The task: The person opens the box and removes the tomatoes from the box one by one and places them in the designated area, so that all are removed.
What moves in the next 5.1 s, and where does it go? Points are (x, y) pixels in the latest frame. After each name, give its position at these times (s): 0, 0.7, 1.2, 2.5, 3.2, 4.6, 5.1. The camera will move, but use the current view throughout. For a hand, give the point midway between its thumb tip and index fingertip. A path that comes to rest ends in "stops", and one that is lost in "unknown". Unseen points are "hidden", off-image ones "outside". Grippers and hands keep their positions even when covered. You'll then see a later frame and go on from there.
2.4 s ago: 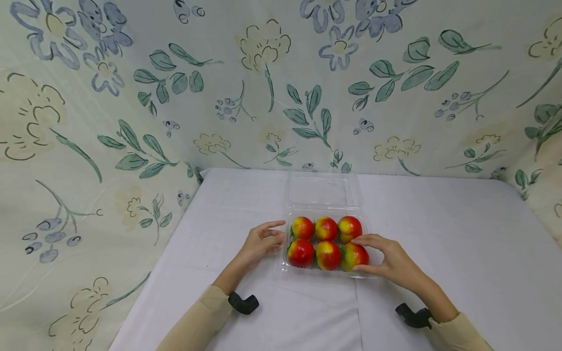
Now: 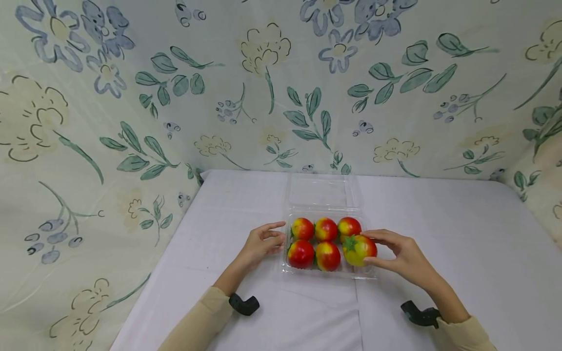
red and yellow tomato: (360, 251) (362, 246) (370, 240) (381, 232) (388, 228) (392, 212) (392, 208)
right hand: (369, 250) (375, 246) (383, 239) (398, 231) (403, 228) (407, 211) (407, 206)

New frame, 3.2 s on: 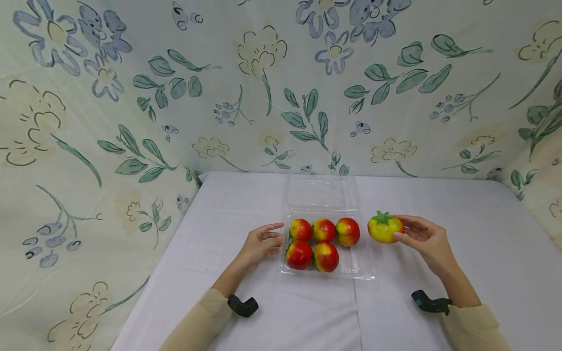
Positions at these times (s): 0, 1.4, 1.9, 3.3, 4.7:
red and yellow tomato: (385, 228) (389, 212) (389, 208) (387, 202) (390, 206)
right hand: (401, 227) (404, 210) (405, 205) (402, 200) (406, 206)

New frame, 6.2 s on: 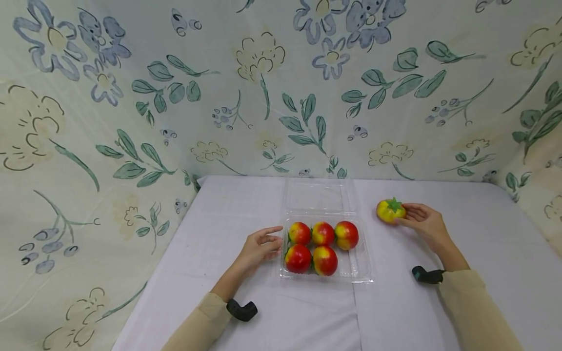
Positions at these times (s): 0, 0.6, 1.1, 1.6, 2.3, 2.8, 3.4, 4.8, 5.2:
right hand: (406, 212) (406, 212) (409, 210) (408, 207) (397, 215) (389, 222) (379, 230) (349, 254) (340, 257)

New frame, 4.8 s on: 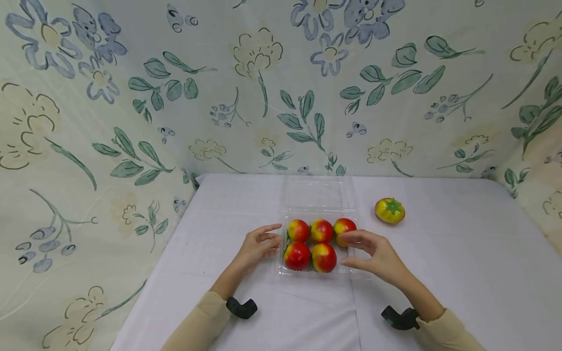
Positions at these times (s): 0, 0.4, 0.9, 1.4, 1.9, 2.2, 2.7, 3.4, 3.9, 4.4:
right hand: (348, 251) (338, 254) (328, 256) (326, 258) (326, 258) (327, 258) (328, 258) (330, 257) stops

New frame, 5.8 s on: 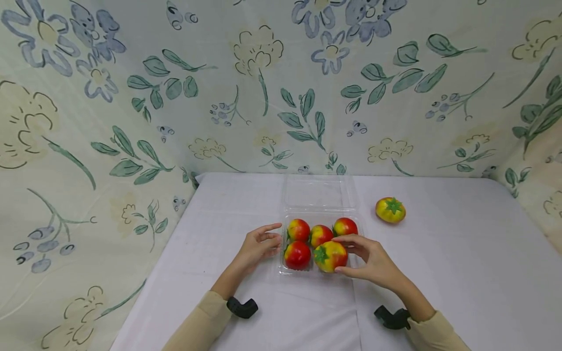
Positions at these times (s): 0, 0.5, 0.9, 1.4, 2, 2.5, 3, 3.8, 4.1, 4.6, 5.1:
red and yellow tomato: (331, 256) (332, 257) (333, 257) (337, 254) (344, 248) (353, 243) (364, 237) (383, 231) (387, 230) (393, 230) (402, 230)
right hand: (341, 256) (343, 256) (346, 257) (350, 253) (356, 247) (365, 243) (377, 238) (395, 233) (400, 232) (406, 230) (415, 231)

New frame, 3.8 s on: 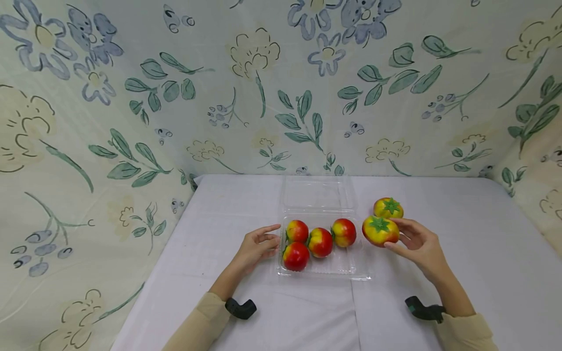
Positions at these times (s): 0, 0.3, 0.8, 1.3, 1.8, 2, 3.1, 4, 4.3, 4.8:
red and yellow tomato: (380, 231) (384, 230) (391, 230) (400, 230) (409, 227) (412, 226) (421, 220) (422, 212) stops
right hand: (393, 233) (397, 232) (404, 230) (412, 231) (421, 230) (425, 229) (436, 224) (435, 212) stops

